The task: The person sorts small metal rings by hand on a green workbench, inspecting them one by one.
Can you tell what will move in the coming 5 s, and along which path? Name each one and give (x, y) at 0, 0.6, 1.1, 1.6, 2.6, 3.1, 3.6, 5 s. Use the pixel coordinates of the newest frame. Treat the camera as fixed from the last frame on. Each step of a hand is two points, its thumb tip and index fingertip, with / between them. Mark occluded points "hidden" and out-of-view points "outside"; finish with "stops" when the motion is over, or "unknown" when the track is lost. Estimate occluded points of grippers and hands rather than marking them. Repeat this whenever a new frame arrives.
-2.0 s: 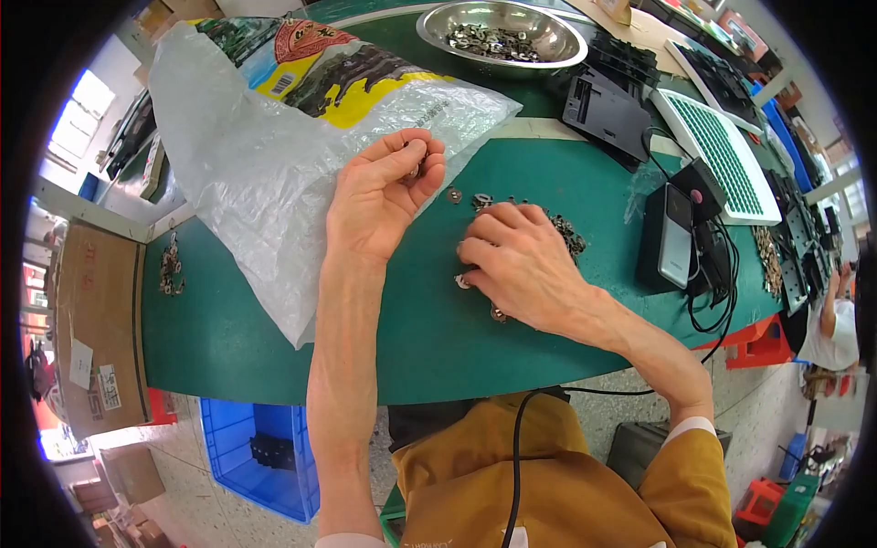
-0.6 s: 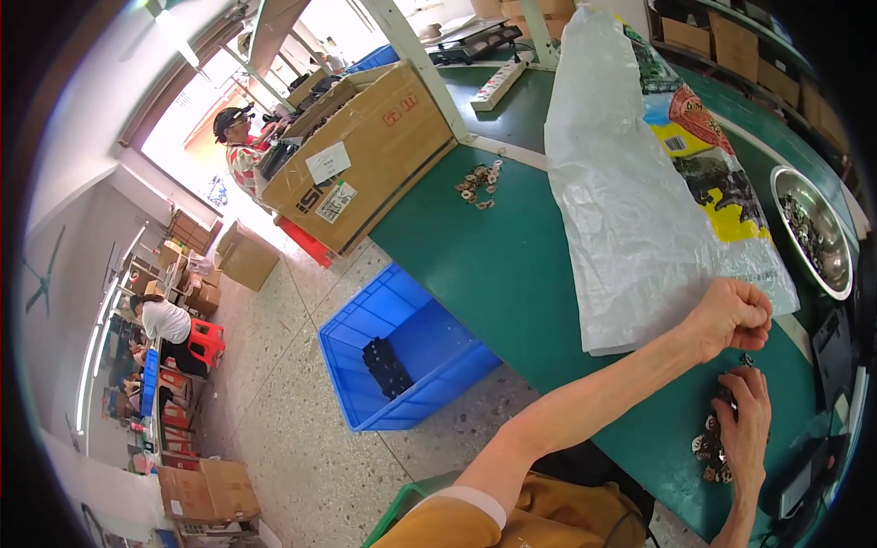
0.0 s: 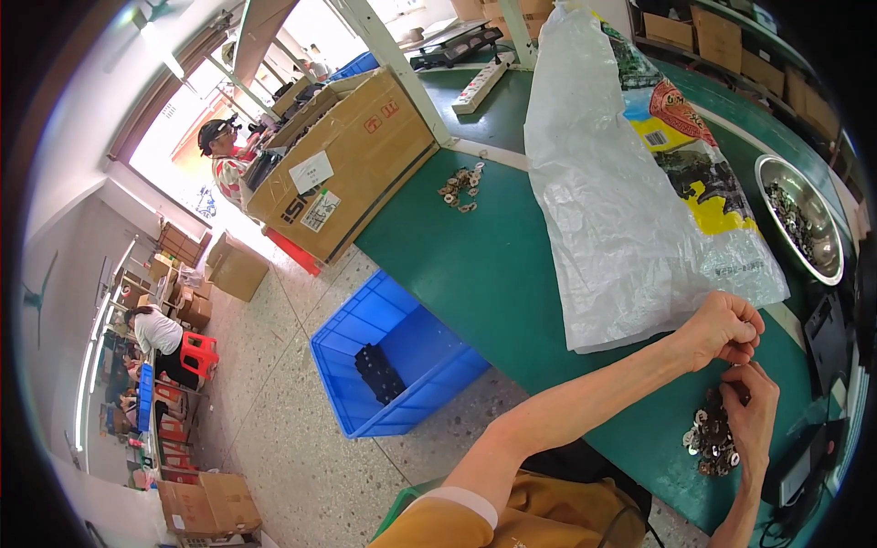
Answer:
handful of small metal rings: hidden hidden (734, 364) (733, 360) (740, 361) (733, 349) (733, 337) (730, 361)
small metal ring: hidden (736, 371) (747, 361) (751, 362) (755, 355) (759, 340) hidden hidden
left hand: (754, 334)/(757, 332) (746, 339)/(751, 337) (755, 347)/(754, 356) (755, 342)/(753, 350) (761, 340)/(759, 351) (757, 333)/(755, 335) (751, 324)/(754, 323) (746, 346)/(750, 353)
right hand: (729, 387)/(733, 381) (744, 373)/(748, 372) (756, 361)/(759, 362) (763, 355)/(760, 355) (764, 357)/(766, 353) (765, 365)/(771, 349) (724, 409)/(732, 385) (761, 367)/(762, 357)

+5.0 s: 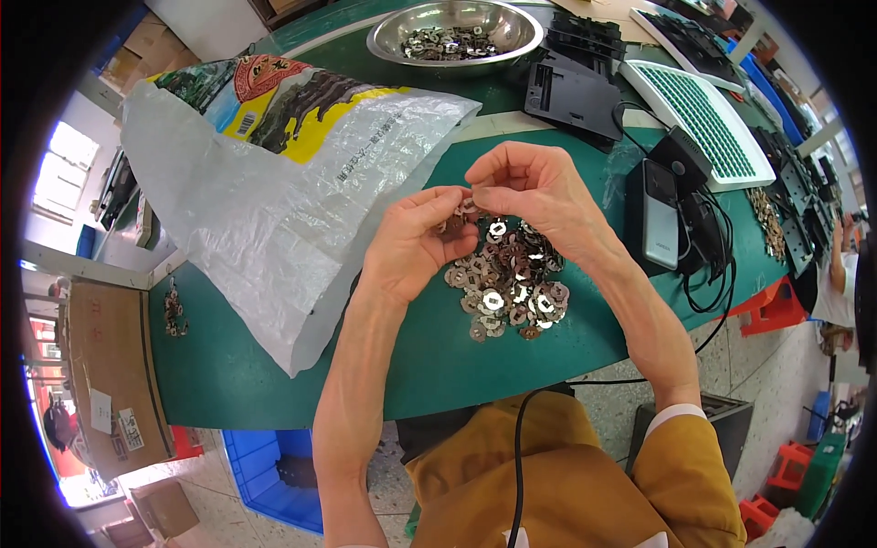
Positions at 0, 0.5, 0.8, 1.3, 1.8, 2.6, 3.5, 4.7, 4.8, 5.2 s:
handful of small metal rings: (449, 223) (408, 202) (393, 200) (412, 209) (443, 230) (444, 221) (402, 202) (439, 221) stops
small metal ring: hidden hidden hidden (458, 220) (471, 202) (458, 204) hidden hidden hidden hidden
left hand: (452, 194)/(469, 194) (408, 176)/(418, 168) (389, 174)/(401, 162) (414, 183)/(425, 174) (455, 203)/(460, 195) (440, 194)/(458, 192) (400, 176)/(409, 169) (441, 194)/(451, 188) (441, 194)/(451, 187) (449, 201)/(451, 185)
right hand: (482, 196)/(477, 187) (467, 225)/(462, 198) (470, 237)/(457, 213) (478, 219)/(466, 209) (478, 185)/(466, 181) (473, 199)/(465, 186) (470, 242)/(460, 232) (478, 186)/(473, 177) (478, 190)/(472, 179) (475, 198)/(469, 187)

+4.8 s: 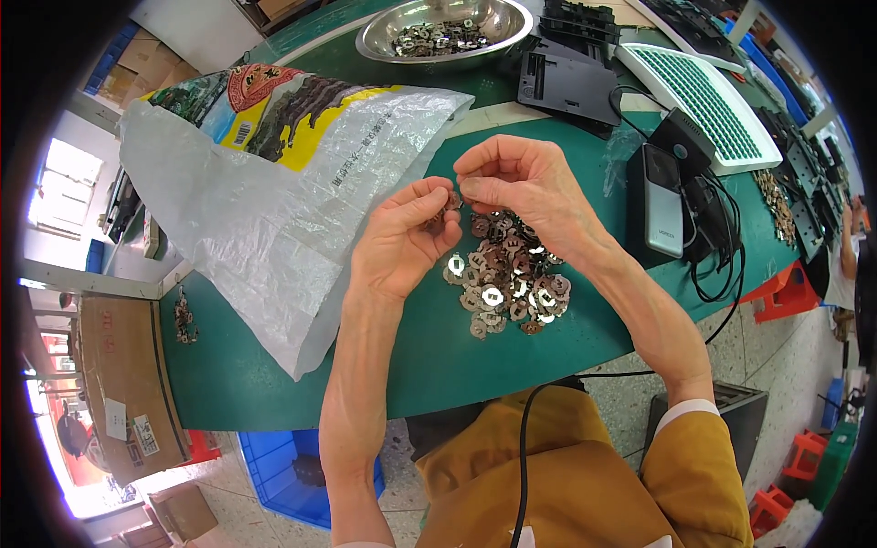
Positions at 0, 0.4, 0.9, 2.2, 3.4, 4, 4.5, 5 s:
handful of small metal rings: (434, 219) (436, 223) (436, 225) (403, 207) (426, 220) (433, 223) (406, 208) (413, 211)
small metal ring: hidden hidden hidden hidden (459, 209) (453, 191) (419, 182) hidden
left hand: (434, 192)/(445, 184) (443, 198)/(445, 182) (440, 197)/(445, 182) (398, 174)/(405, 174) (428, 186)/(438, 176) (437, 189)/(445, 179) (406, 178)/(414, 165) (413, 181)/(421, 170)
right hand: (469, 185)/(463, 175) (468, 194)/(462, 184) (467, 182)/(459, 174) (456, 233)/(446, 212) (464, 205)/(463, 201) (471, 197)/(465, 189) (470, 277)/(465, 262) (473, 237)/(471, 229)

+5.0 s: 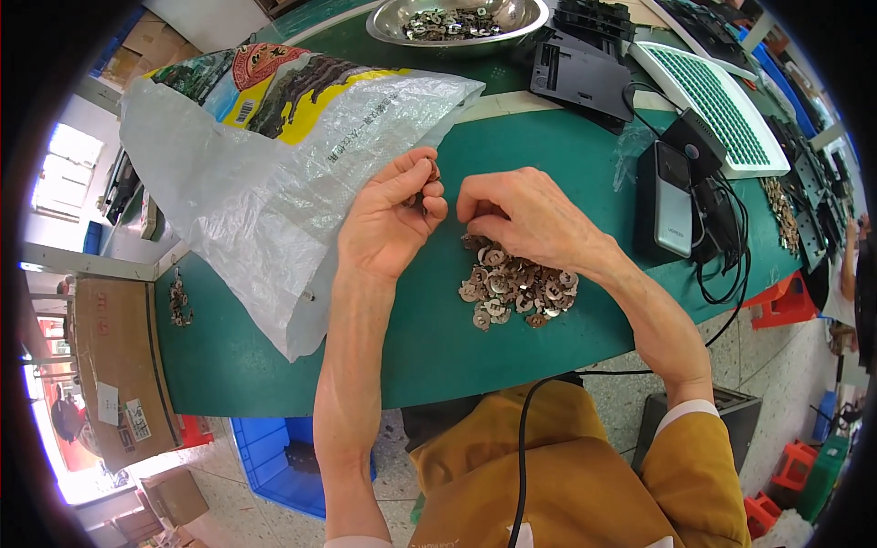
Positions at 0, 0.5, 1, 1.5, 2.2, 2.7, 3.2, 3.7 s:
handful of small metal rings: (418, 195) (432, 204) (468, 207) (424, 200) (413, 193) (421, 206) (439, 224) (448, 219)
small metal ring: hidden hidden hidden hidden (492, 224) (466, 202) (467, 176) hidden
left hand: (420, 164)/(428, 154) (438, 169)/(443, 162) (482, 165)/(484, 169) (430, 167)/(429, 155) (417, 160)/(419, 157) (430, 167)/(433, 163) (457, 185)/(462, 177) (464, 175)/(472, 173)
right hand: (478, 223)/(477, 215) (481, 169)/(477, 168) (499, 144)/(497, 141) (476, 206)/(468, 188) (483, 240)/(483, 230) (475, 185)/(474, 185) (484, 159)/(475, 161) (485, 158)/(480, 160)

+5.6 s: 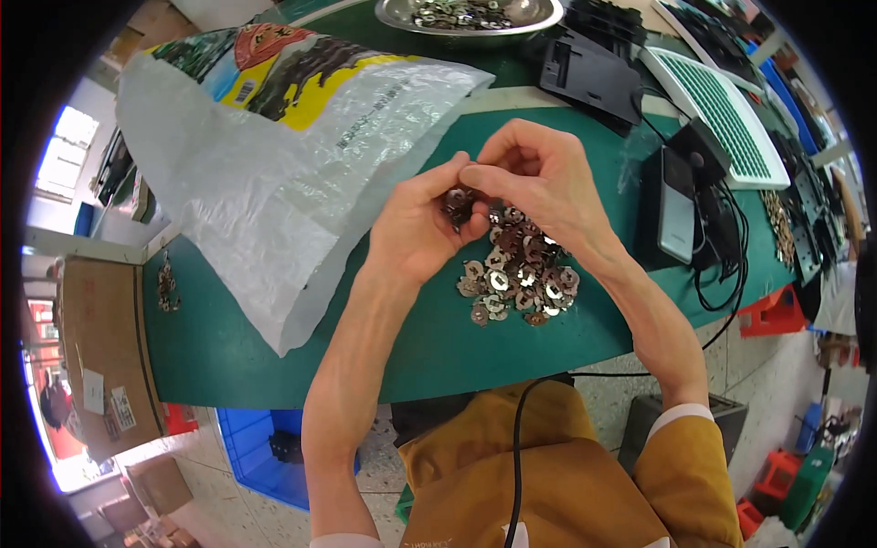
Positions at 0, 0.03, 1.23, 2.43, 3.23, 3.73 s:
handful of small metal rings: (458, 205) (457, 206) (446, 205) (455, 206) (464, 182) (466, 187)
left hand: (457, 160)/(471, 170) (457, 160)/(471, 170) (452, 166)/(464, 165) (469, 170)/(471, 167) (473, 150)/(472, 150) (462, 155)/(470, 159)
right hand: (475, 171)/(486, 173) (475, 172)/(486, 173) (481, 162)/(483, 169) (492, 164)/(498, 160) (510, 139)/(508, 133) (487, 170)/(482, 153)

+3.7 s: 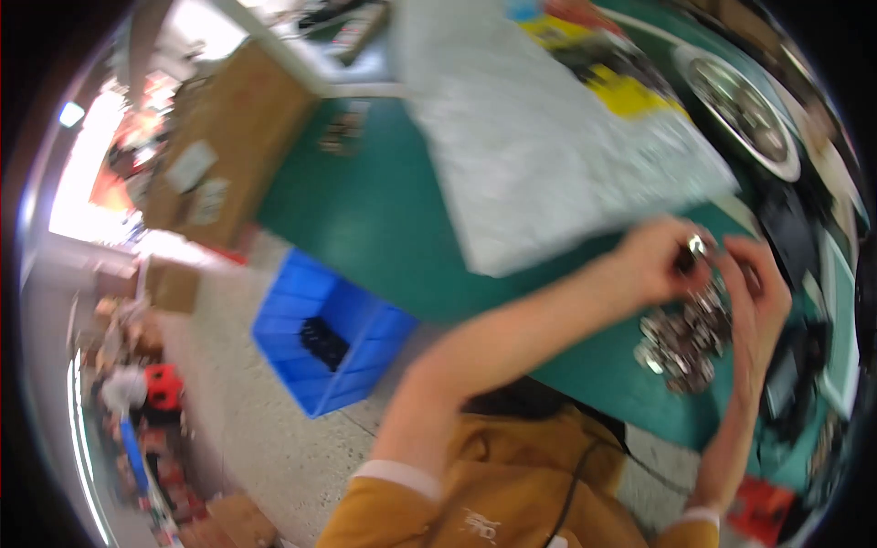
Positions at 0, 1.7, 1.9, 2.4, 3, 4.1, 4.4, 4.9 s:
handful of small metal rings: (688, 256) (674, 234) (675, 234) (679, 244) (693, 272) (662, 217) (662, 217) (672, 217)
pile of small metal rings: (685, 338) (685, 338) (685, 338) (685, 338) (685, 338) (686, 339) (685, 333) (702, 324)
left hand: (702, 233)/(703, 239) (690, 207)/(696, 215) (692, 206)/(695, 215) (702, 218)/(697, 222) (723, 251)/(717, 254) (679, 198)/(684, 199) (678, 199)/(683, 201) (687, 201)/(689, 202)
right hand: (725, 263)/(728, 249) (654, 335)/(667, 320) (663, 326)/(675, 317) (702, 275)/(712, 274) (731, 262)/(734, 270) (670, 336)/(670, 319) (681, 312)/(683, 306) (681, 373)/(725, 312)

